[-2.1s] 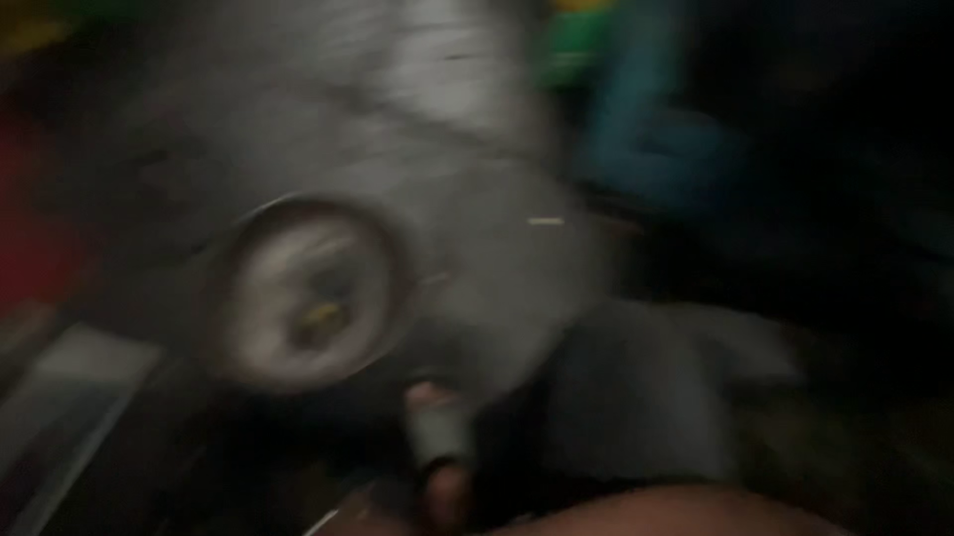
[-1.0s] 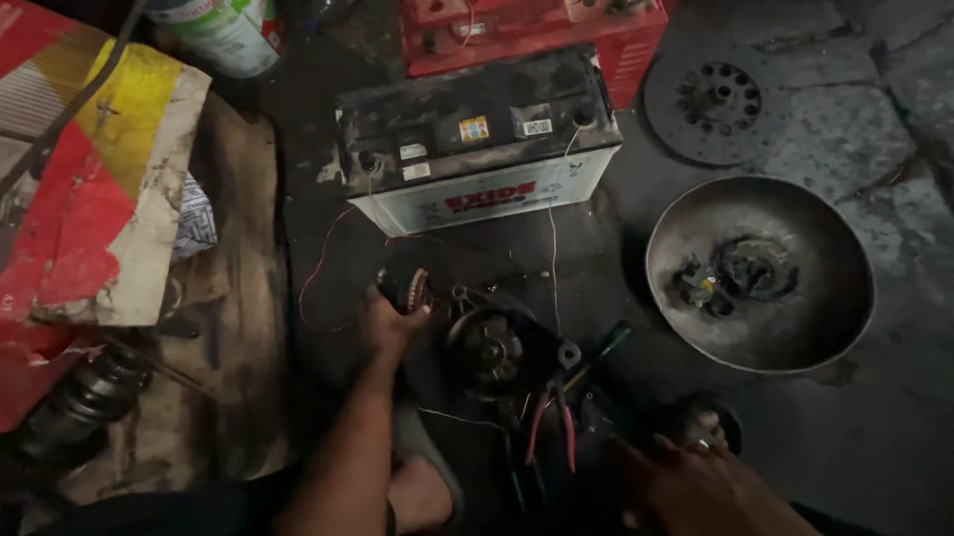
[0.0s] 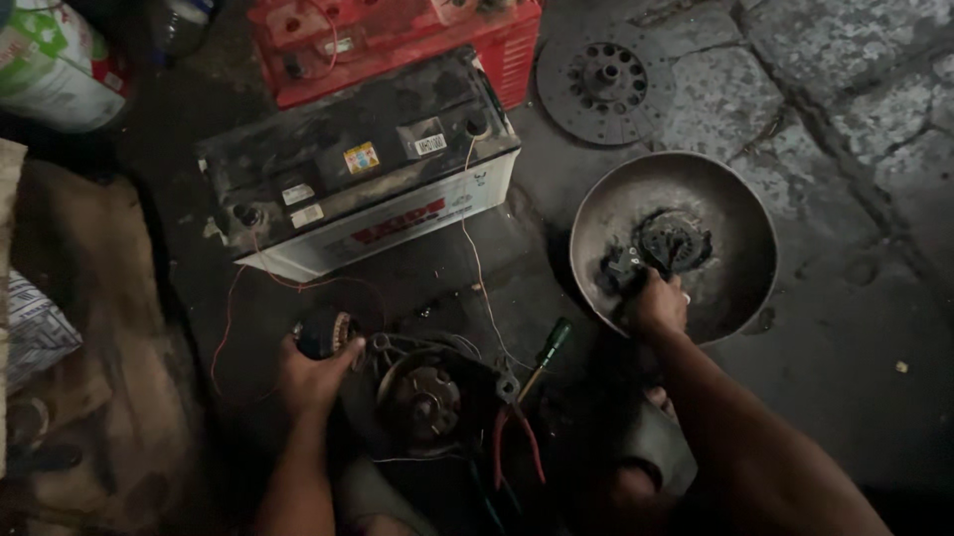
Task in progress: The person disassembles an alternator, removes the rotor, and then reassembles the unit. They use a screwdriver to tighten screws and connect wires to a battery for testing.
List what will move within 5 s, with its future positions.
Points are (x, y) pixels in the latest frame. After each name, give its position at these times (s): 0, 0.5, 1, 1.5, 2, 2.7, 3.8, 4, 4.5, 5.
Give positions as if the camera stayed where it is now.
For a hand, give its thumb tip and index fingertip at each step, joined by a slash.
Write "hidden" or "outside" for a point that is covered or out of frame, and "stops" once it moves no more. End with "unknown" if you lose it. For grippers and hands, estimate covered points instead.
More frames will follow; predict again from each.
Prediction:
alternator stator housing with copper windings: (325, 335) (277, 339) (77, 176) (313, 141) (347, 42) (381, 8) outside (377, 0) (385, 7) (390, 17)
small black bearing sleeve: (634, 283) (631, 236) (622, 92) (690, 244) (630, 101) (782, 40) hidden hidden hidden hidden
left hand: (368, 331)/(293, 322) (302, 330)/(234, 325) outside (200, 174)/(255, 114) (269, 89)/outside (301, 99)/outside (264, 43)/outside (293, 60)/outside (286, 67)/outside (293, 70)/outside
right hand: (626, 286)/(640, 264) (631, 281)/(647, 265) (591, 88)/(564, 8) (703, 189)/(681, 43) (682, 125)/outside (824, 49)/outside (802, 52)/outside (767, 88)/outside (820, 28)/outside unknown

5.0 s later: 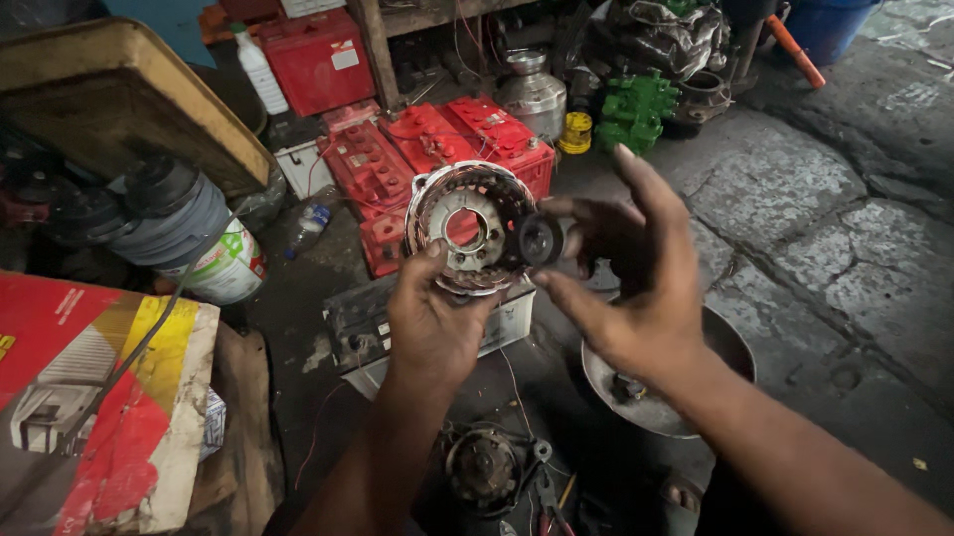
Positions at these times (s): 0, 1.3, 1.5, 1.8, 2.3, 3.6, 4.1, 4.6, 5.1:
alternator stator housing with copper windings: (473, 228) (518, 248) (515, 248) (519, 258) (514, 259) (511, 280) (515, 282) (510, 279) (502, 272)
small black bearing sleeve: (538, 240) hidden hidden hidden (507, 256) hidden hidden hidden (508, 272)
left hand: (436, 249)/(456, 211) (519, 300)/(491, 228) (515, 305)/(498, 239) (507, 296)/(491, 233) (477, 273)/(489, 235) (440, 263)/(505, 236) (435, 263)/(514, 241) (436, 263)/(504, 238) (426, 259)/(500, 230)
right hand: (538, 278)/(624, 150) (533, 293)/(533, 254) (523, 295)/(532, 264) (534, 294)/(536, 270) (590, 221)/(602, 207) (541, 306)/(533, 264) (540, 309)/(537, 263) (538, 306)/(532, 270) (601, 225)/(599, 208)

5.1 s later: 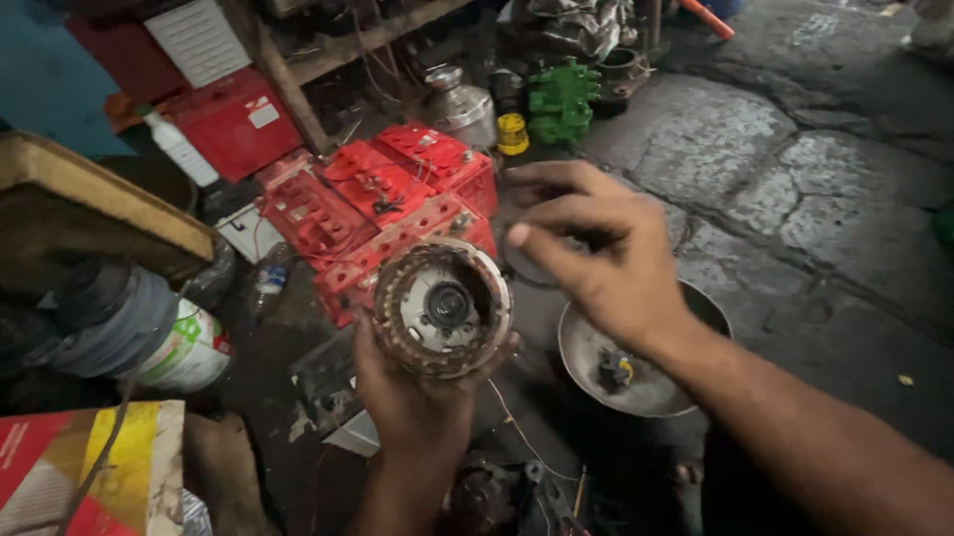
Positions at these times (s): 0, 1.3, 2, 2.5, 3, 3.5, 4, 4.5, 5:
alternator stator housing with copper windings: (441, 307) (428, 308) (440, 312) (448, 310) (446, 310) (472, 309) (473, 310) (461, 312) (451, 304)
small black bearing sleeve: (447, 305) (416, 306) (428, 308) (439, 311) (434, 313) (460, 313) (460, 312) (443, 313) hidden
left hand: (360, 314)/(430, 265) (351, 318)/(399, 277) (363, 325)/(404, 291) (381, 329)/(404, 305) (388, 319)/(422, 295) (413, 307)/(438, 294) (416, 311)/(436, 303) (394, 311)/(435, 286) (390, 314)/(408, 301)
right hand: (518, 243)/(513, 225) (515, 307)/(479, 272) (507, 383)/(449, 331) (504, 380)/(432, 332) (505, 374)/(436, 334) (529, 360)/(467, 338) (528, 367)/(521, 360) (520, 371)/(472, 326) (457, 395)/(429, 333)

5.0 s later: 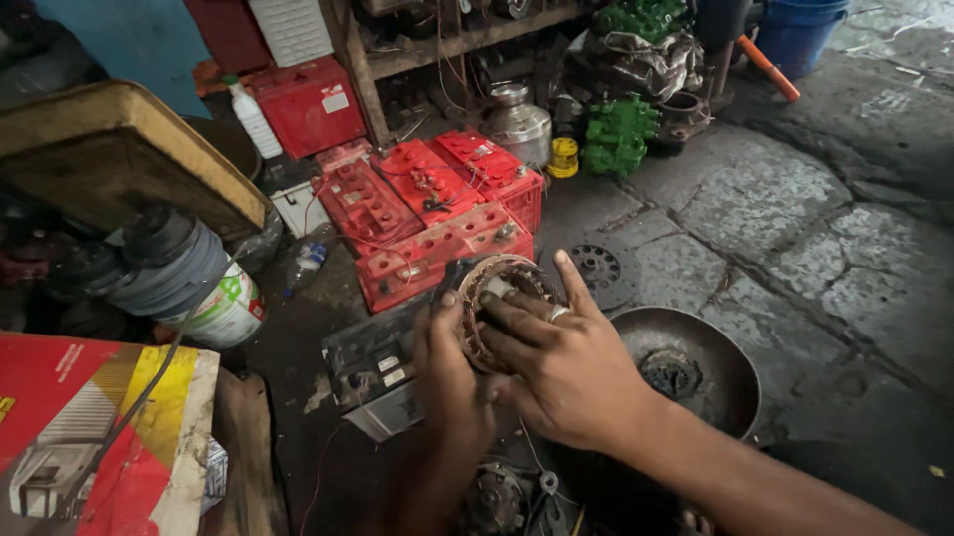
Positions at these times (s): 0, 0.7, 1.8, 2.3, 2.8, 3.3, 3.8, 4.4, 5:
alternator stator housing with copper windings: (499, 305) (486, 305) (585, 353) (570, 462) (552, 504) (569, 485) (577, 464) (681, 390) (689, 396)
small black bearing sleeve: hidden hidden (563, 355) (565, 445) (543, 480) (565, 477) (587, 451) hidden hidden
left hand: (441, 304)/(458, 295) (465, 314)/(450, 285) (519, 320)/(552, 320) (487, 425)/(553, 455) (463, 466)/(501, 470) (491, 465)/(503, 422) (471, 455)/(520, 414) outside/(435, 482) (490, 533)/(446, 482)
right hand: (498, 392)/(480, 328) (474, 378)/(474, 328) (631, 318)/(585, 331) (608, 453)/(602, 406) outside/(575, 522) (630, 466)/(631, 399) outside/(634, 386) (700, 431)/(744, 333) (732, 432)/(738, 344)

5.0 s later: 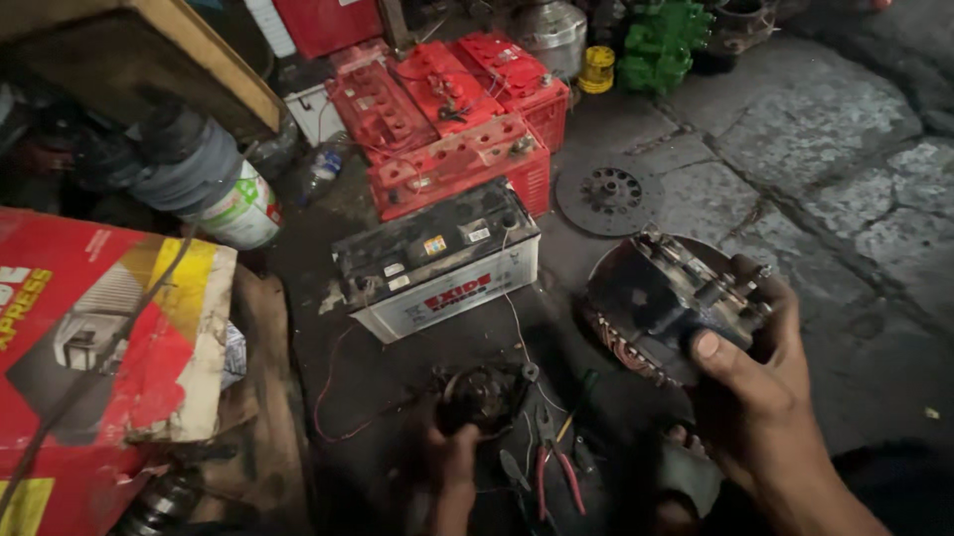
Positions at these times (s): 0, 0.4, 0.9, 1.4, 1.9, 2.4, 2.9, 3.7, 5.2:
alternator stator housing with copper windings: (674, 308) (664, 303) (563, 253) (550, 235) (617, 199) (654, 153) (574, 249) (563, 230) (567, 258)
alternator rotor with front housing and pulley: (480, 399) (490, 390) (501, 379) (509, 386) (513, 374) hidden hidden (524, 335) (530, 388)
left hand: (480, 427)/(442, 380) (450, 358)/(446, 361) (482, 367)/(456, 376) (515, 396)/(491, 377) (495, 371)/(519, 373) unknown
right hand: (708, 341)/(736, 262) (694, 331)/(721, 249) (577, 258)/(615, 198) (617, 201)/(566, 197) (701, 168)/(634, 161) (756, 150)/(700, 140) (634, 237)/(582, 227) (622, 215)/(576, 206) (612, 245)/(620, 225)

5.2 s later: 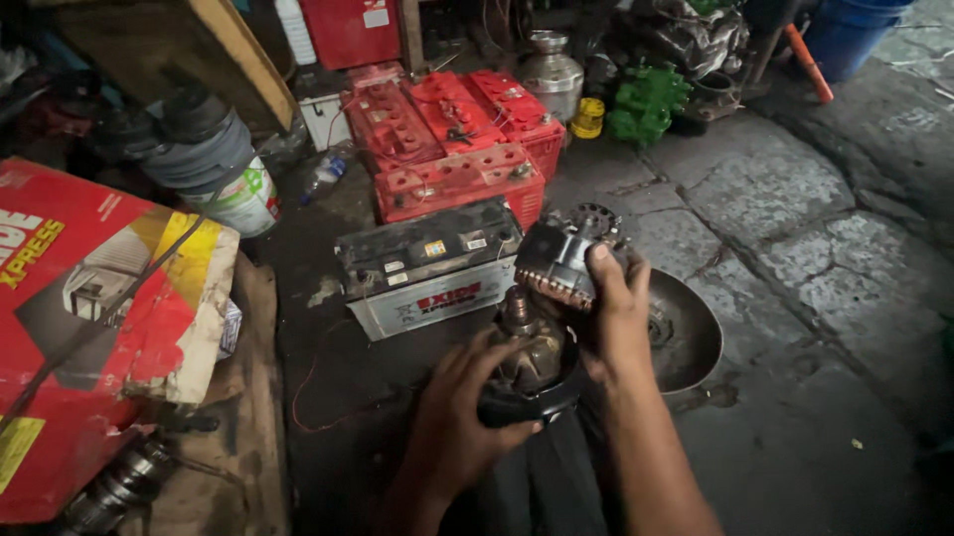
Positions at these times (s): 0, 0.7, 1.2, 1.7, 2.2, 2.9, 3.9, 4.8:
alternator stator housing with copper windings: (563, 261) (561, 270) (562, 279) (506, 276) (446, 298) (521, 298) (533, 313) (536, 350)
alternator rotor with front housing and pulley: (528, 362) (542, 394) (543, 409) stops
left hand: (534, 430)/(517, 338) (542, 468)/(520, 357) (533, 280)/(529, 249) (426, 268)/(476, 247) (372, 296)/(452, 259) (405, 252)/(444, 258) (522, 331)/(517, 298) (525, 377)/(518, 344)
right hand: (605, 250)/(610, 239) (615, 256)/(597, 248) (618, 262)/(599, 243) (703, 286)/(594, 267) (648, 292)/(573, 281) (608, 334)/(557, 277) (569, 344)/(582, 287) (571, 383)/(576, 317)

